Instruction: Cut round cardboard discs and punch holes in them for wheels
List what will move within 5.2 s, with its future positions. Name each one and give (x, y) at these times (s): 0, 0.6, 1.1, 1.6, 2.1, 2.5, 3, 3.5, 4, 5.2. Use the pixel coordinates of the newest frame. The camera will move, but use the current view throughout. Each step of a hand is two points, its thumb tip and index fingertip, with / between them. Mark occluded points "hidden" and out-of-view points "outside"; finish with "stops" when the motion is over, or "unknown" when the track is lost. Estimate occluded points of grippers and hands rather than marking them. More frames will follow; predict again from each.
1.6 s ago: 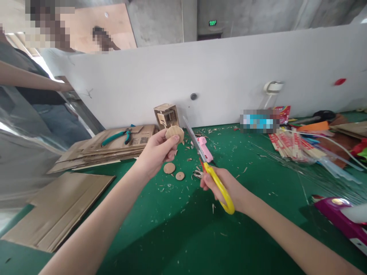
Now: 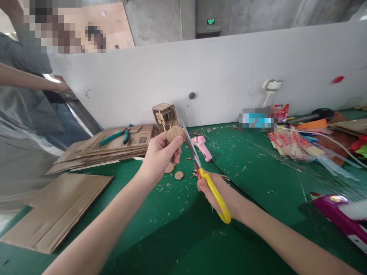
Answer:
left hand: (184, 137)/(178, 148) (186, 137)/(180, 146) (184, 137)/(177, 147) (180, 140)/(173, 145) (180, 136)/(171, 146) (180, 138)/(173, 146) (182, 138)/(174, 146) stops
right hand: (197, 176)/(202, 188) (196, 177)/(203, 190) (196, 178)/(206, 190) (197, 179)/(205, 188) (197, 184)/(198, 186) (197, 185)/(198, 185) (196, 185)/(200, 186) (198, 178)/(201, 187) (199, 180)/(200, 186) (198, 181)/(194, 186)

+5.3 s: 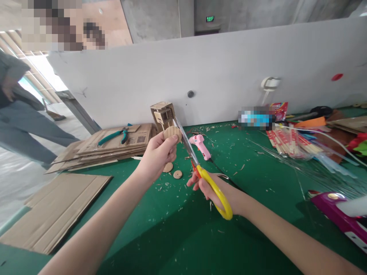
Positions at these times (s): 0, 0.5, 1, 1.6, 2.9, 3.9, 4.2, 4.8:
left hand: (180, 135)/(173, 143) (180, 137)/(172, 144) (179, 136)/(173, 145) (177, 137)/(170, 144) (176, 137)/(171, 143) (180, 137)/(172, 149) (180, 137)/(171, 149) (175, 136)/(164, 148)
right hand: (195, 180)/(193, 185) (192, 177)/(200, 190) (193, 175)/(199, 188) (191, 177)/(200, 188) (194, 181)/(198, 186) (194, 181)/(200, 186) (193, 179)/(201, 186) (196, 180)/(204, 184)

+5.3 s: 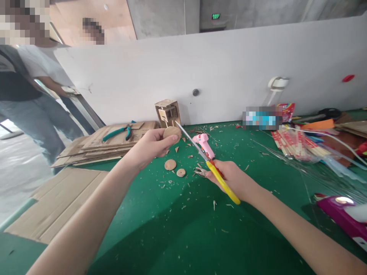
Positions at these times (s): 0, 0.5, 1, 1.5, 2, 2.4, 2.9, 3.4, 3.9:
left hand: (179, 136)/(169, 145) (184, 134)/(177, 142) (184, 135)/(177, 142) (185, 134)/(177, 143) (184, 135)/(176, 145) (182, 135)/(173, 145) (183, 138)/(181, 144) (183, 133)/(179, 140) (185, 134)/(179, 143)
right hand: (204, 173)/(213, 177) (204, 176)/(207, 180) (203, 182)/(208, 185) (202, 180)/(209, 183) (202, 175)/(210, 183) (201, 176)/(210, 181) (205, 172)/(210, 177) (204, 176)/(207, 179) (204, 177)/(206, 180)

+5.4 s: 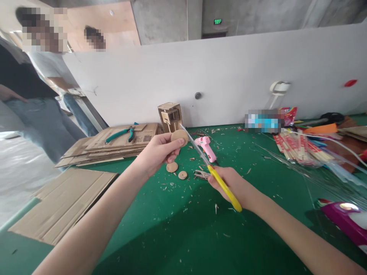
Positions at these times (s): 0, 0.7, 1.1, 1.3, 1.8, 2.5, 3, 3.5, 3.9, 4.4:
round cardboard disc: (179, 138) (179, 136) (179, 136) (179, 138) (179, 138) (172, 140) (174, 136) (177, 138) stops
left hand: (186, 140)/(177, 148) (186, 138)/(180, 145) (186, 138)/(178, 146) (186, 139)/(177, 146) (187, 139)/(177, 146) (178, 143)/(171, 149) (179, 139)/(177, 143) (183, 140)/(182, 145) (184, 141)/(181, 148) (180, 142)/(177, 150)
right hand: (205, 177)/(214, 184) (206, 184)/(209, 188) (206, 186)/(207, 188) (205, 184)/(209, 189) (203, 181)/(209, 188) (207, 181)/(219, 186) (207, 179)/(209, 182) (206, 182)/(206, 183) (206, 179)/(213, 188) (205, 181)/(219, 189)

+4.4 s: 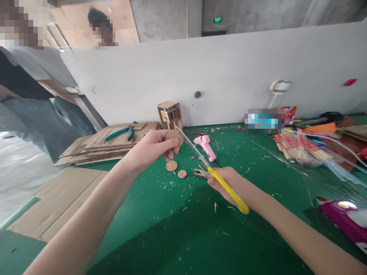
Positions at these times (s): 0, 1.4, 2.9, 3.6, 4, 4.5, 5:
left hand: (180, 141)/(177, 149) (183, 143)/(177, 150) (181, 137)/(178, 141) (182, 136)/(178, 142) (183, 137)/(178, 144) stops
right hand: (205, 180)/(218, 187) (205, 179)/(210, 188) (202, 179)/(210, 186) (203, 180)/(211, 185) (203, 178)/(213, 185) (205, 180)/(210, 184) (203, 180)/(208, 184)

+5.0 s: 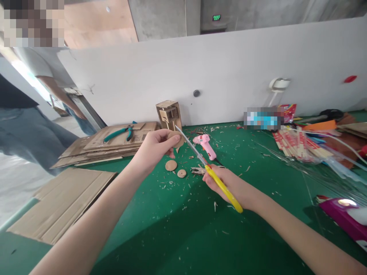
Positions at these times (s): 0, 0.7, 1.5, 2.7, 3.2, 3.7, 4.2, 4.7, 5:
yellow-handled scissors: (208, 167) (208, 167) (208, 167) (208, 168) (213, 161) (219, 157) (218, 157) stops
round cardboard disc: (176, 140) (177, 140) (178, 140) (178, 141) (179, 140) (169, 158) (167, 163) stops
left hand: (181, 137)/(179, 143) (182, 137)/(180, 143) (184, 138)/(181, 144) (184, 140)/(181, 147) (182, 139)/(180, 132) (174, 163)/(176, 153) (173, 171)/(171, 156) (175, 167)/(173, 163) (175, 169)/(172, 166)
right hand: (202, 179)/(207, 183) (203, 178)/(207, 182) (203, 176)/(209, 185) (202, 177)/(212, 186) (205, 168)/(209, 176) (212, 160)/(210, 175) (213, 161)/(211, 177) (211, 161)/(209, 178) (211, 161)/(209, 180)

